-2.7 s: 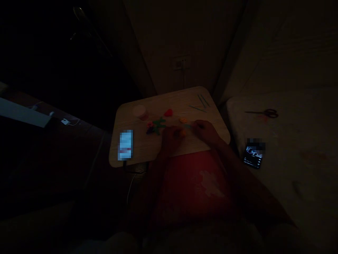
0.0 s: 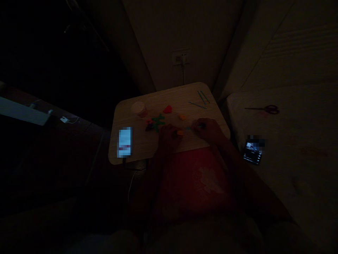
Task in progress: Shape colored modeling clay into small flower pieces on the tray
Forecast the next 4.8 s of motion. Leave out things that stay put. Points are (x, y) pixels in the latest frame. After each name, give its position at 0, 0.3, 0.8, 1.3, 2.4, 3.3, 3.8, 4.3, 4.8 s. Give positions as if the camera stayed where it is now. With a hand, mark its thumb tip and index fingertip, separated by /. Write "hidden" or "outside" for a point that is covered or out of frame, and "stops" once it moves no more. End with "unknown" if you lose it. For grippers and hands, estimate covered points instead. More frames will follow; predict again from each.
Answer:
light blue sculpting tool: (189, 128) (190, 131) (184, 128) hidden hidden (194, 119) (190, 127) hidden hidden
right hand: (192, 127)/(194, 128) (195, 130)/(192, 131) (185, 130)/(183, 130) (184, 133)/(183, 132) (181, 133)/(183, 131) (195, 123)/(195, 125) (193, 128)/(190, 128) (185, 134)/(185, 132) (183, 132)/(184, 130)

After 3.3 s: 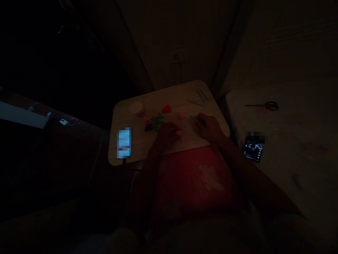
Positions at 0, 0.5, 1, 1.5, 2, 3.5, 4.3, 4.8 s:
light blue sculpting tool: (194, 118) (190, 126) hidden hidden hidden hidden (189, 131) hidden
left hand: (181, 135)/(181, 131) (180, 134)/(178, 129) (179, 134)/(179, 129) (179, 135)/(181, 128) (181, 136)/(180, 130) (178, 135)/(178, 124) (179, 132)/(179, 128) (178, 133)/(181, 129)
right hand: (195, 122)/(195, 124) (193, 127)/(189, 126) (184, 132)/(184, 131) (182, 131)/(184, 129) (183, 131)/(185, 130) (182, 134)/(183, 132) (190, 134)/(189, 135) (182, 134)/(182, 133)

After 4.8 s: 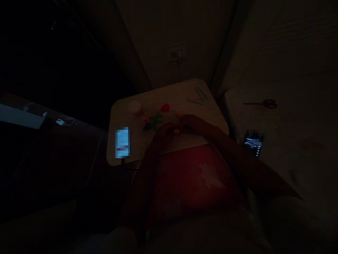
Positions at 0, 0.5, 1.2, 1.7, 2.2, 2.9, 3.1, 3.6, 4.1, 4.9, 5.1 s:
right hand: (181, 133)/(181, 132) (182, 129)/(182, 132) (182, 130)/(182, 133) (183, 131)/(184, 131) (180, 132)/(181, 130) (181, 129)/(181, 128) (181, 129)/(181, 128) (184, 128)/(186, 126) (185, 131)/(186, 130) (185, 132)/(183, 131) (182, 131)/(181, 130)

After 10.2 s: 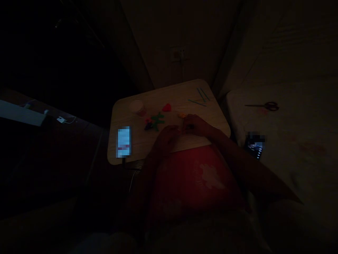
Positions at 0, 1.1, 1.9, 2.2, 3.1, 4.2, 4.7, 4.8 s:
right hand: (181, 133)/(184, 132) (183, 132)/(184, 131) (182, 132)/(185, 131) (184, 134)/(186, 132) (181, 132)/(184, 132) (189, 131)/(192, 130) (186, 133)/(189, 132) (184, 134)/(186, 133)

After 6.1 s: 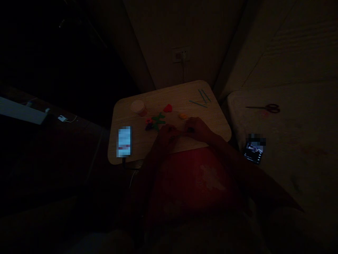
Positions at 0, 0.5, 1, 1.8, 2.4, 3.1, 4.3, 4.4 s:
left hand: (178, 137)/(180, 133) (179, 135)/(179, 131) (177, 138)/(182, 129) (179, 137)/(180, 125) (178, 134)/(179, 131) (174, 139)/(180, 132) (178, 134)/(179, 130) (178, 133)/(181, 129)

